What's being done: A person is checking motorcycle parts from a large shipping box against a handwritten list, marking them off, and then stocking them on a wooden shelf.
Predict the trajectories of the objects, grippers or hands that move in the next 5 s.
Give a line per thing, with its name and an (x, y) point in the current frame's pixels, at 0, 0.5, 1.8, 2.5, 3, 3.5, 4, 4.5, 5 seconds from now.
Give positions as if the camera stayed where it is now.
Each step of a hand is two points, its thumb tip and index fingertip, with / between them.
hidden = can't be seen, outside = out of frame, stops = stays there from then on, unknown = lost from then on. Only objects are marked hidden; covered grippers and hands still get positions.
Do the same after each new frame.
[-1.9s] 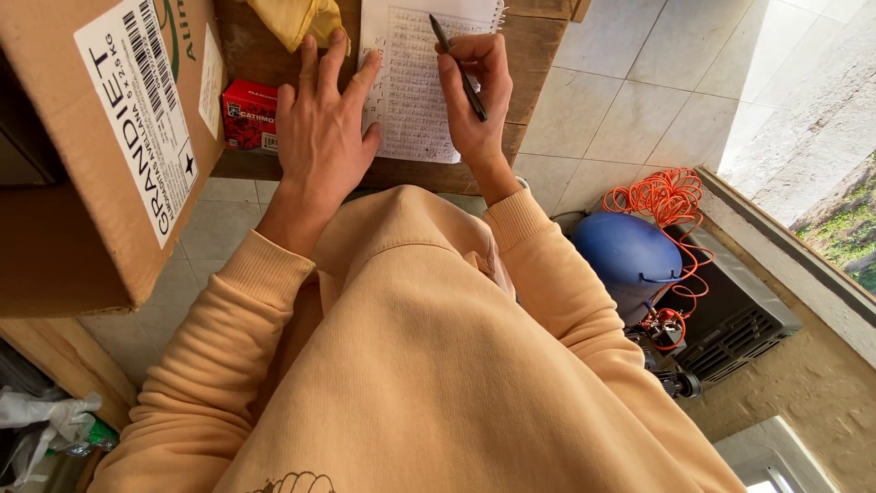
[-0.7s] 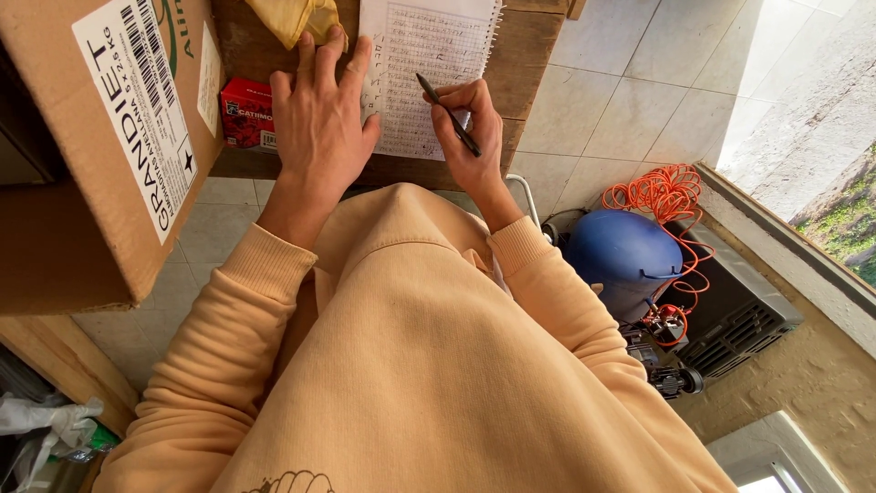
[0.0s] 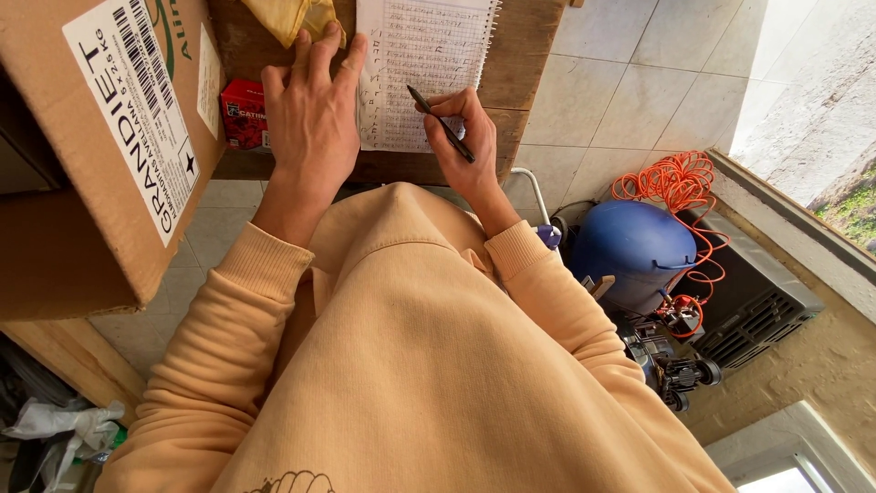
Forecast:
black pen: (441, 125) (443, 135) (454, 159) (450, 159) (449, 162) (450, 162) (452, 162) (394, 163) (391, 149)
medium red Catimoto box: (246, 116) (246, 116) (264, 118) (288, 127) stops
left hand: (342, 97)/(362, 37) (337, 98)/(363, 38) (300, 157)/(305, 95) (285, 207)/(226, 147) (300, 206)/(265, 149) (308, 206)/(272, 147) (313, 209)/(272, 146) stops
right hand: (431, 117)/(437, 119) (432, 128)/(439, 130) (445, 145)/(450, 147) (440, 140)/(448, 140) (443, 144)/(448, 147) (443, 144)/(448, 148) (444, 143)/(447, 147) (383, 147)/(381, 134) (374, 128)/(383, 125)

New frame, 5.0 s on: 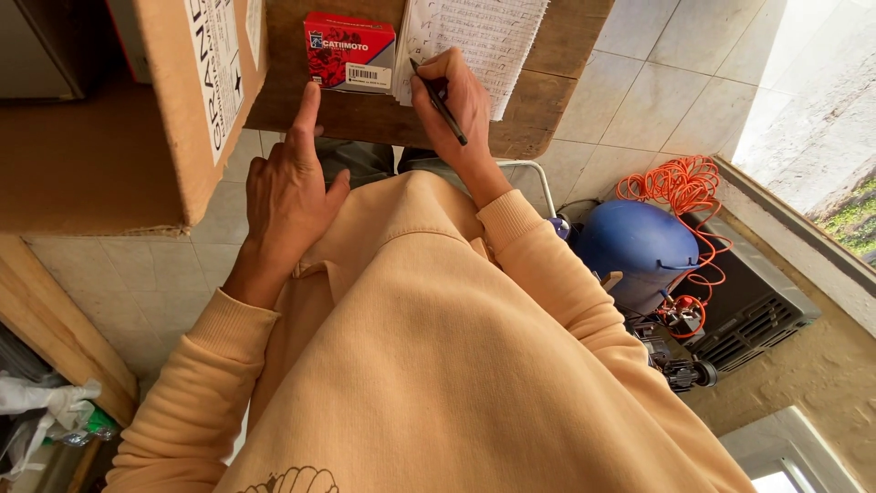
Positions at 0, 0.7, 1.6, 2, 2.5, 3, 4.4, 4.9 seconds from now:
black pen: (439, 103) (417, 26) stops
medium red Catimoto box: (350, 53) (341, 69) (351, 397) outside outside outside outside hidden
left hand: (343, 176)/(310, 91) (357, 129)/(299, 37) (388, 369)/(265, 230) (246, 458)/(123, 355) outside outside outside outside
right hand: (418, 83)/(428, 79) (451, 89)/(442, 22) (403, 311)/(376, 238) (283, 430)/(172, 421) outside outside outside unknown

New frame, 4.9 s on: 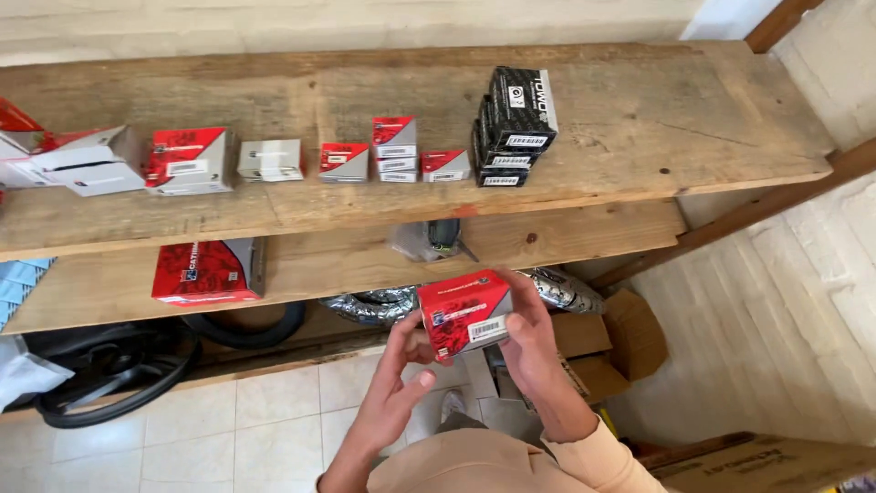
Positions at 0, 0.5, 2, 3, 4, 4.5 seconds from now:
medium red Catimoto box: (467, 314) (456, 283) (301, 116) hidden hidden hidden
left hand: (426, 370)/(424, 309) (454, 312)/(436, 268) (317, 326)/(338, 303) outside outside outside
right hand: (509, 313)/(496, 272) (502, 284)/(482, 240) (333, 278)/(356, 286) outside outside outside

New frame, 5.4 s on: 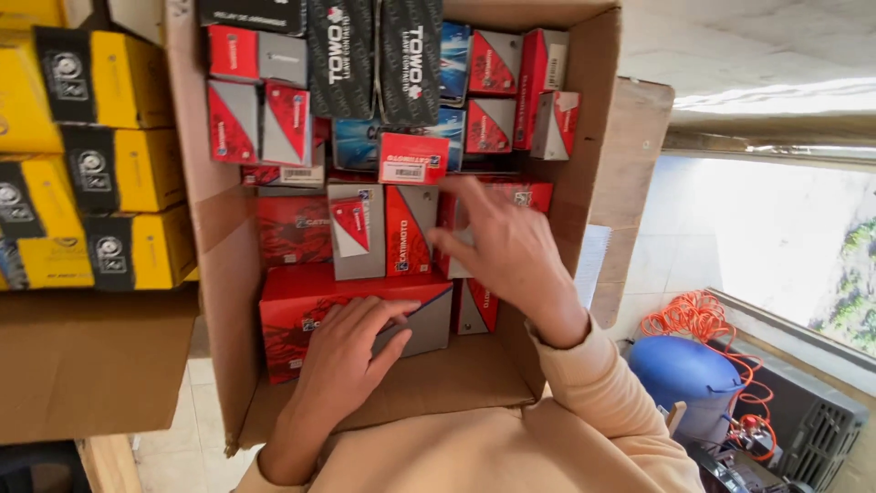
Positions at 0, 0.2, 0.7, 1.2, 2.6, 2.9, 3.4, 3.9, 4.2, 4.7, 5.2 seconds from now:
small red and grey Catimoto box: (350, 226) (350, 226) (350, 226) (350, 226) (457, 406) (512, 426) (606, 441) (593, 448) (585, 457) outside outside
left hand: (405, 333)/(414, 307) (405, 329)/(413, 306) (405, 327)/(413, 303) (412, 345)/(396, 352) (462, 424)/(445, 401) (502, 439)/(496, 404) (595, 463)/(583, 443) (589, 469)/(584, 451) (564, 468)/(561, 460) outside/(549, 474) outside/(545, 459)
right hand: (433, 233)/(448, 190) (425, 287)/(438, 254) (429, 341)/(444, 311) (409, 290)/(411, 243) (446, 447)/(454, 341) (512, 434)/(512, 387) (603, 420)/(589, 391) (605, 414)/(579, 391) (587, 433)/(568, 400) outside/(577, 455) outside/(554, 426)

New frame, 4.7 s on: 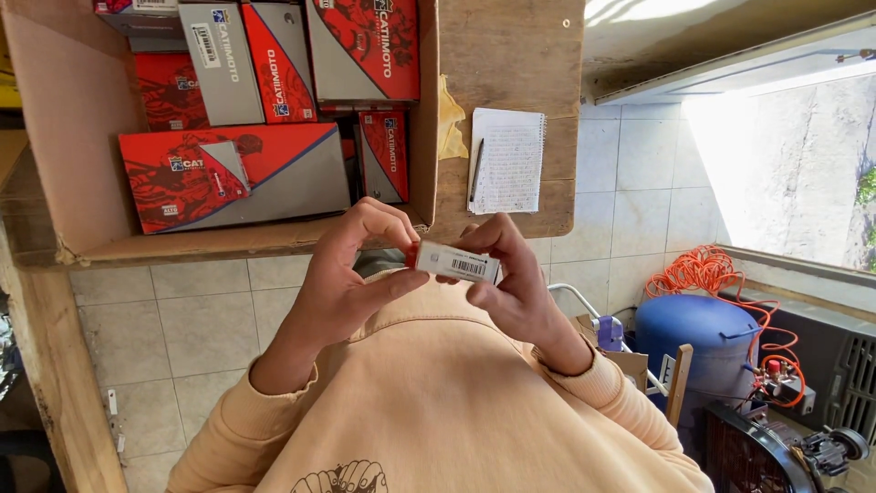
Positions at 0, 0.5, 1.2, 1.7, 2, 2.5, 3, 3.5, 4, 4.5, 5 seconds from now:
small red and grey Catimoto box: (453, 262) (412, 264) (381, 227) (318, 171) (302, 199) (289, 189) (279, 158) (246, 157) (318, 178) (532, 189) (487, 202)
small red and grey Catimoto box: (224, 168) (224, 168) (224, 168) (223, 165) (224, 192) (202, 200) (250, 201) (261, 206) (333, 223) (532, 223) (482, 224)
left hand: (425, 276)/(407, 247) (389, 259)/(390, 214) (356, 241)/(341, 202) (246, 194)/(204, 144) (212, 174)/(245, 176) (144, 210)/(233, 182) (209, 221)/(237, 174) (226, 233)/(216, 178) (315, 232)/(307, 147) (524, 212)/(496, 175) (488, 209)/(465, 182)
right hand: (473, 293)/(457, 249) (418, 302)/(421, 209) (384, 260)/(412, 199) (309, 197)/(345, 162) (280, 237)/(292, 142) (275, 211)/(288, 164) (268, 228)/(271, 133) (237, 224)/(250, 149) (303, 236)/(323, 165) (556, 218)/(528, 178) (491, 226)/(489, 197)

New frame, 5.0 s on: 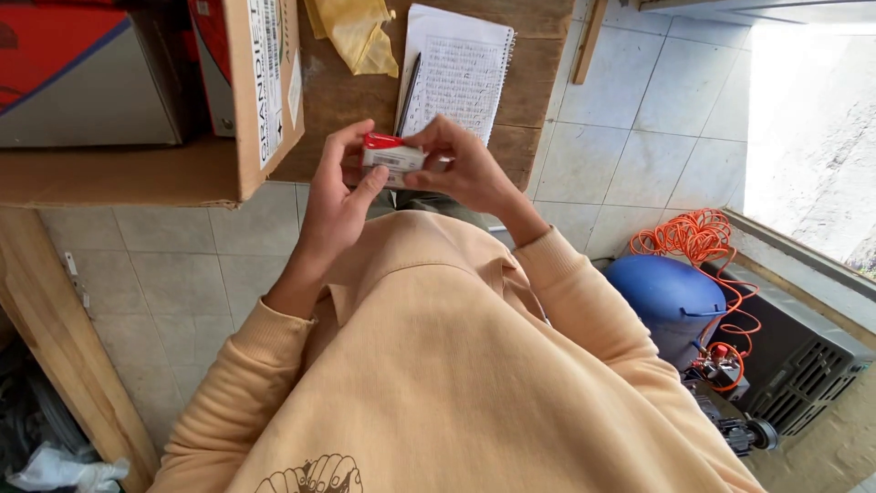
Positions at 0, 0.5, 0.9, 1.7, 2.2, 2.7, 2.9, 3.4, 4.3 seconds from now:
small red and grey Catimoto box: (393, 152) (358, 110) (371, 165) (465, 191) (447, 186) (391, 159) (413, 179) (367, 139) (329, 86)
small red and grey Catimoto box: (393, 177) (361, 116) stops
black electrical part with white connector: hidden hidden hidden hidden hidden hidden hidden (409, 159) (506, 146)
left hand: (384, 166)/(363, 121) (361, 204)/(336, 144) (366, 186)/(355, 135) (446, 202)/(459, 158) (426, 194)/(431, 155) (365, 162)/(382, 118) (457, 215)/(432, 139) (362, 133)/(361, 95) (263, 78)/(263, 48)
right hand: (402, 182)/(410, 141) (378, 137)/(377, 112) (377, 183)/(397, 143) (500, 203)/(504, 167) (499, 186)/(501, 156) (439, 159)/(434, 146) (396, 156)/(377, 155) (415, 158)/(406, 144) (515, 167)/(530, 143)

